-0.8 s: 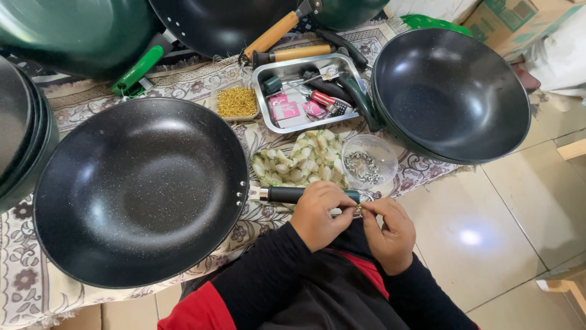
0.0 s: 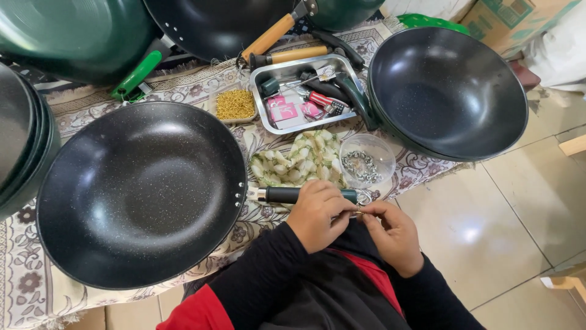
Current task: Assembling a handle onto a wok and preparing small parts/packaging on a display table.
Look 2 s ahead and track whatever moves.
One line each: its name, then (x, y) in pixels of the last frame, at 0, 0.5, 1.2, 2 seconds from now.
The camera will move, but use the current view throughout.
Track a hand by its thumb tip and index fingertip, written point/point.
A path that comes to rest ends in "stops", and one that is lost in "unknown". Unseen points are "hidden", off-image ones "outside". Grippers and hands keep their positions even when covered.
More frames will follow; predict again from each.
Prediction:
small clear plastic wrapper strip: (357, 214) (371, 212) hidden hidden
left hand: (351, 208)/(353, 210) (339, 202)/(340, 200) (342, 206)/(344, 200) (336, 205)/(340, 200)
right hand: (367, 215)/(362, 209) (379, 216)/(379, 207) (382, 217)/(378, 211) (352, 215)/(351, 206)

